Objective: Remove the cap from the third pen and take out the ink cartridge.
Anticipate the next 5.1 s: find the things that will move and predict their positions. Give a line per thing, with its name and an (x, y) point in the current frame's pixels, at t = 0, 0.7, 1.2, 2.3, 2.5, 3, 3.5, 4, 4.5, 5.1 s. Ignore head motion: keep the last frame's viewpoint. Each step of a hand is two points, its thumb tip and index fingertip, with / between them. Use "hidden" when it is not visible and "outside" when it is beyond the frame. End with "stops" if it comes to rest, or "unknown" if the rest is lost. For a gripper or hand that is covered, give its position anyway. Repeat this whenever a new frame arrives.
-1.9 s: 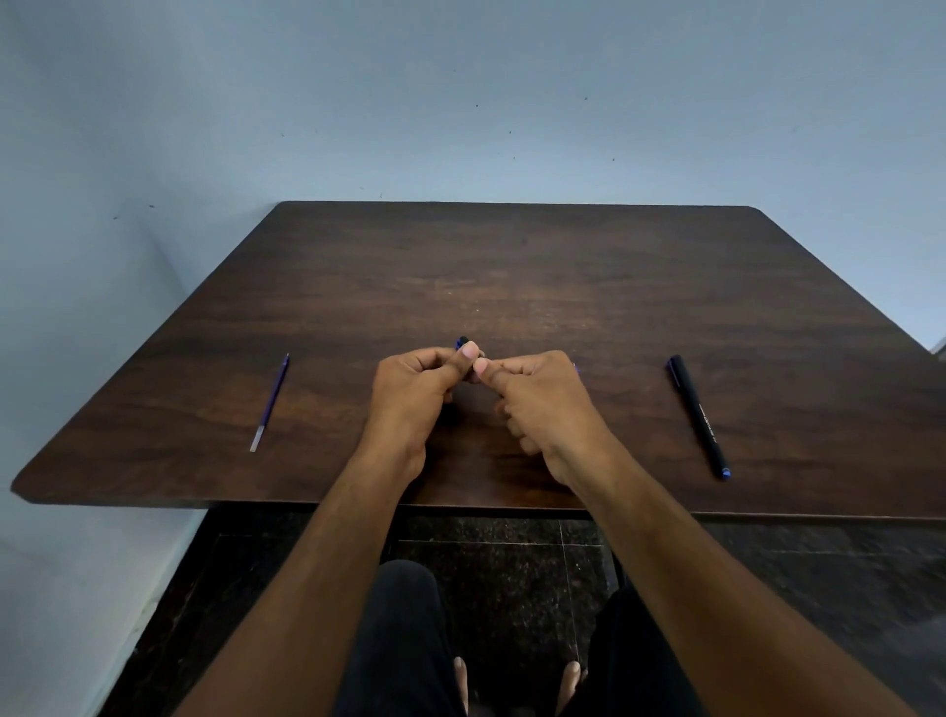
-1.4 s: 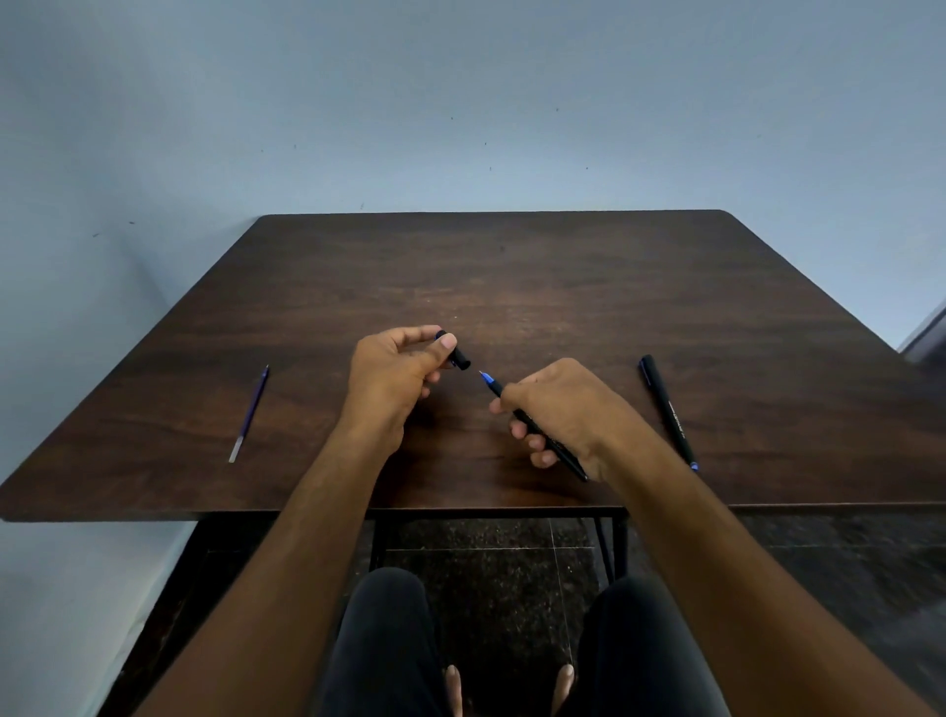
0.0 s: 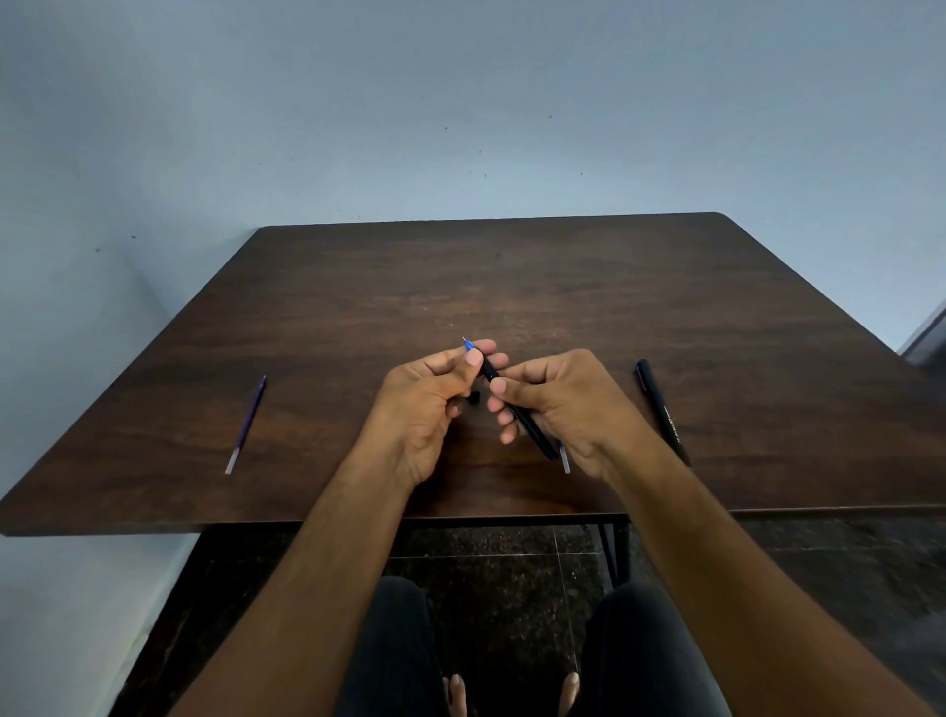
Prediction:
black pen barrel: (526, 421) (516, 418) (520, 420) (509, 401) (509, 403) (510, 405) (503, 406) (525, 411) (537, 426) (521, 421)
blue and black pen tip section: (477, 358) (473, 355) (472, 356) (473, 355) (469, 354) (470, 356) (445, 352) (440, 367) (466, 405) (456, 425)
left hand: (478, 355)/(495, 351) (493, 343)/(485, 358) (469, 360)/(483, 344) (474, 337)/(491, 346) (469, 355)/(478, 345) (463, 357)/(477, 340) (454, 331)/(446, 348) (449, 350)/(434, 361) (490, 412)/(461, 411) (468, 359)/(473, 369)
right hand: (496, 387)/(488, 397) (487, 382)/(484, 381) (482, 384)/(483, 376) (480, 383)/(485, 369) (479, 386)/(484, 369) (481, 384)/(481, 365) (474, 395)/(474, 367) (494, 387)/(495, 370) (500, 384)/(502, 371) (486, 393)/(486, 375)

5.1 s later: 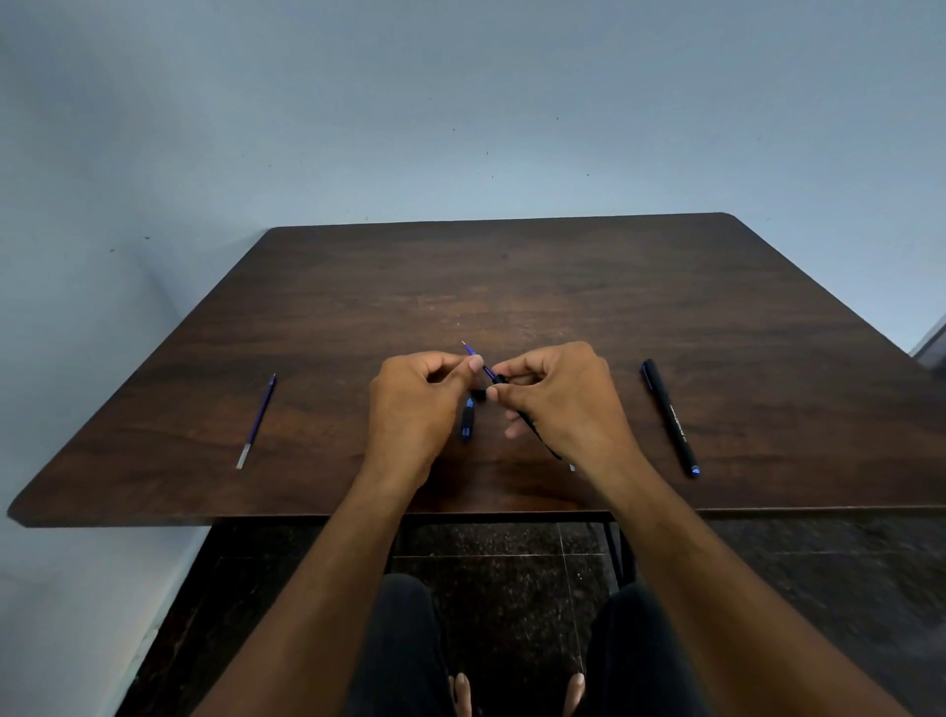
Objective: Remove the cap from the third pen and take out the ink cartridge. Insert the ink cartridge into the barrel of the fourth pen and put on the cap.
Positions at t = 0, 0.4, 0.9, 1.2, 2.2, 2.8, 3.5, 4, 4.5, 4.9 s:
black pen barrel: (528, 420) (504, 422) (472, 437) (456, 439) (428, 441) (471, 415) (497, 405) (496, 407) (497, 415) (497, 416)
blue ink cartridge: (482, 365) (448, 355) (353, 347) (254, 400) hidden (270, 425) stops
blue ink cartridge: (572, 467) (572, 467) (572, 467) (572, 467) (572, 467) (572, 467) (572, 467) (570, 417) (570, 369) (573, 346)
left hand: (475, 358)/(480, 368) (433, 337)/(440, 345) (337, 302)/(346, 317) (277, 342)/(271, 352) (311, 374)/(294, 377) (489, 399)/(476, 382) (511, 409)/(510, 388) (508, 413)/(507, 391) (511, 417)/(507, 397) (510, 418)/(509, 400)
right hand: (493, 391)/(493, 374) (472, 402)/(473, 383) (431, 401)/(433, 392) (418, 398)/(420, 392) (389, 399)/(397, 400) (464, 358)/(480, 356) (549, 394)/(577, 404) (557, 407)/(586, 403) (564, 356)/(572, 375) (575, 338)/(576, 356)

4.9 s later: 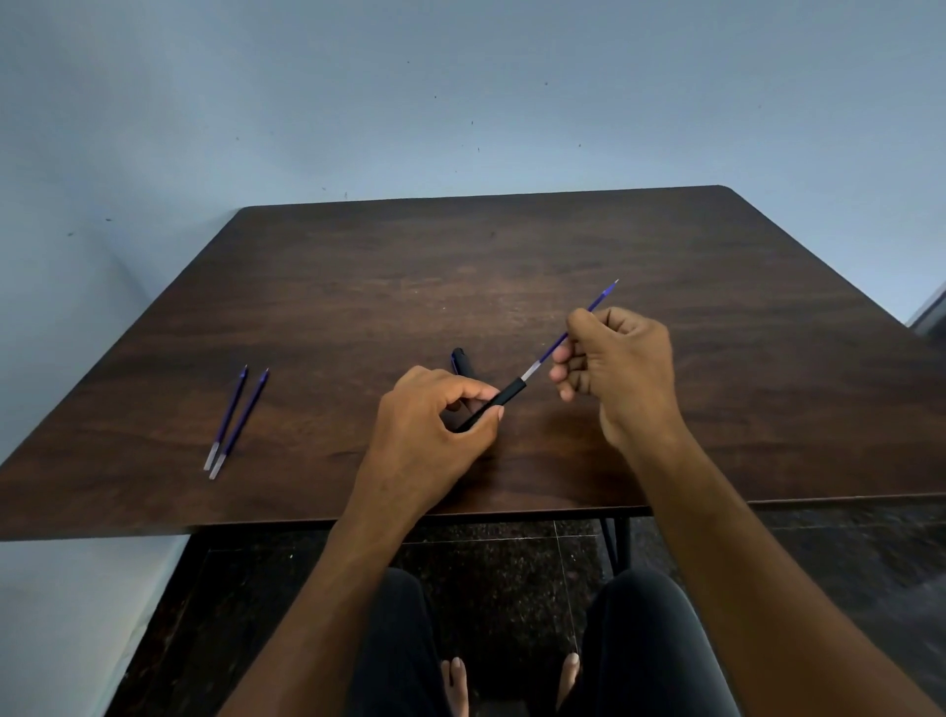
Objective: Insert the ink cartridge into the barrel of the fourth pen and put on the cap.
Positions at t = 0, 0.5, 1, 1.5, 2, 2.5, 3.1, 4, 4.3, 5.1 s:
black pen barrel: (486, 408) (474, 395) (468, 398) (443, 383) (413, 373) (413, 369) (441, 375) (453, 388) stops
blue and black pen tip section: (406, 421) (406, 421) (406, 421) (406, 421) (406, 421) (461, 382) (523, 337) (554, 329) (559, 325) (537, 338)
blue ink cartridge: (568, 333) (522, 338) (505, 354) (473, 330) (419, 307) (421, 303) (479, 321) (505, 352) (505, 352) (499, 360)
left hand: (500, 410)/(498, 390) (480, 397)/(474, 381) (479, 399)/(471, 381) (453, 382)/(445, 369) (420, 365)/(414, 354) (420, 364)/(414, 353) (453, 378)/(443, 360) (469, 394)/(459, 371) stops
right hand: (568, 322)/(570, 341) (509, 351)/(517, 369) (522, 327)/(527, 342) (487, 324)/(490, 342) (432, 397)/(417, 386) (417, 407)/(418, 394) (513, 345)/(515, 331) (543, 326)/(538, 319) (547, 323)/(543, 316) (532, 339)/(531, 324)

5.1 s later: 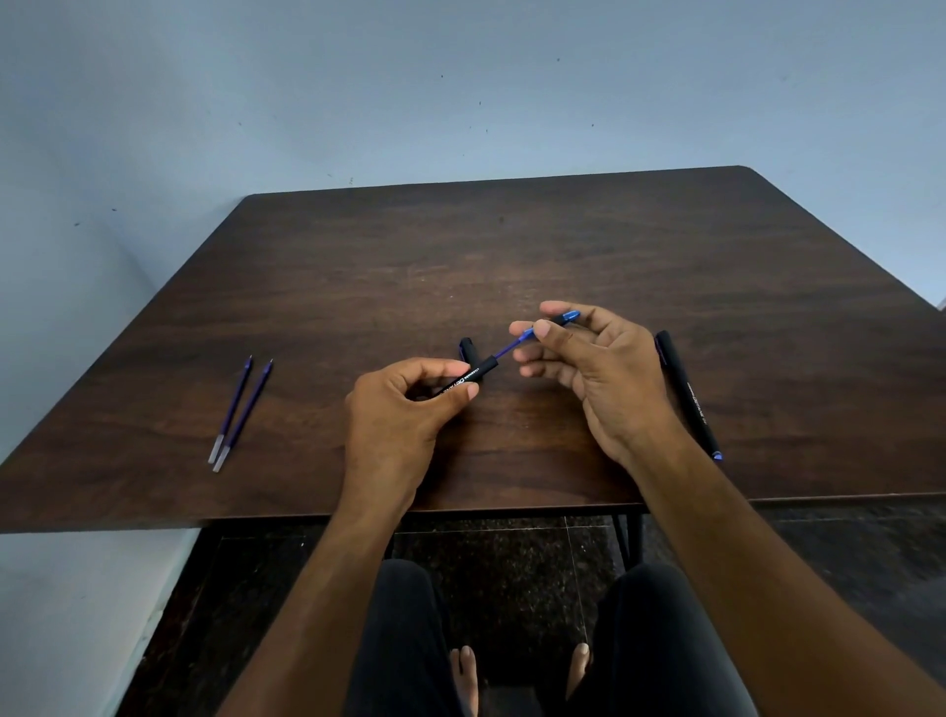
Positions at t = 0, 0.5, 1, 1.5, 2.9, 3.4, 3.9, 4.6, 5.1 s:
blue and black pen tip section: (550, 327) (554, 325) (527, 343) stops
right hand: (543, 328)/(542, 312) (544, 324)/(535, 324) (516, 354)/(507, 347) (502, 349)/(513, 366) (501, 331)/(525, 371) (501, 353)/(508, 365) (498, 337)/(514, 369) (497, 354)/(520, 344) (500, 350)/(523, 378)

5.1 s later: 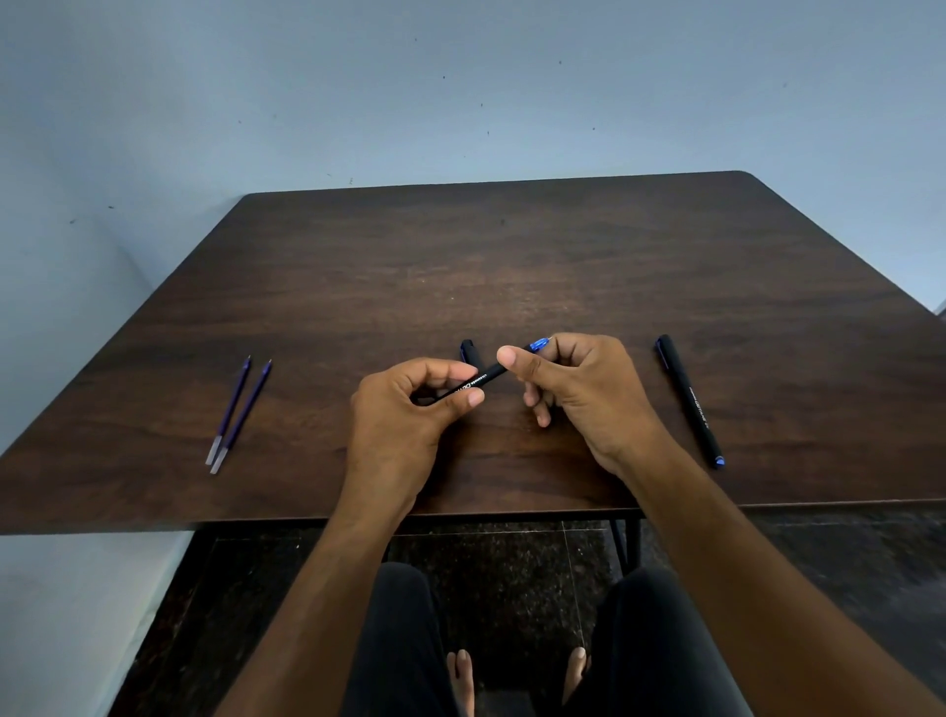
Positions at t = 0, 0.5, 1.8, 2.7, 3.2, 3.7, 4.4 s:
black pen cap: (470, 353) (470, 353) hidden (554, 297) (553, 304) (514, 330) (515, 323)
black pen barrel: (464, 387) (469, 389) (439, 365) (450, 376) (451, 379) (457, 380) (479, 378)
blue and black pen tip section: (526, 352) (526, 355) (479, 317) (501, 336) (503, 341) hidden hidden
left hand: (482, 394)/(475, 369) (483, 396)/(478, 364) (451, 374)/(444, 345) (467, 384)/(462, 359) (469, 386)/(465, 359) (474, 381)/(470, 358) (493, 388)/(489, 365)
right hand: (502, 353)/(524, 382) (508, 362)/(506, 361) (454, 360)/(483, 356) (541, 302)/(559, 282) (548, 300)/(555, 295) (504, 329)/(504, 334) (482, 348)/(486, 349)

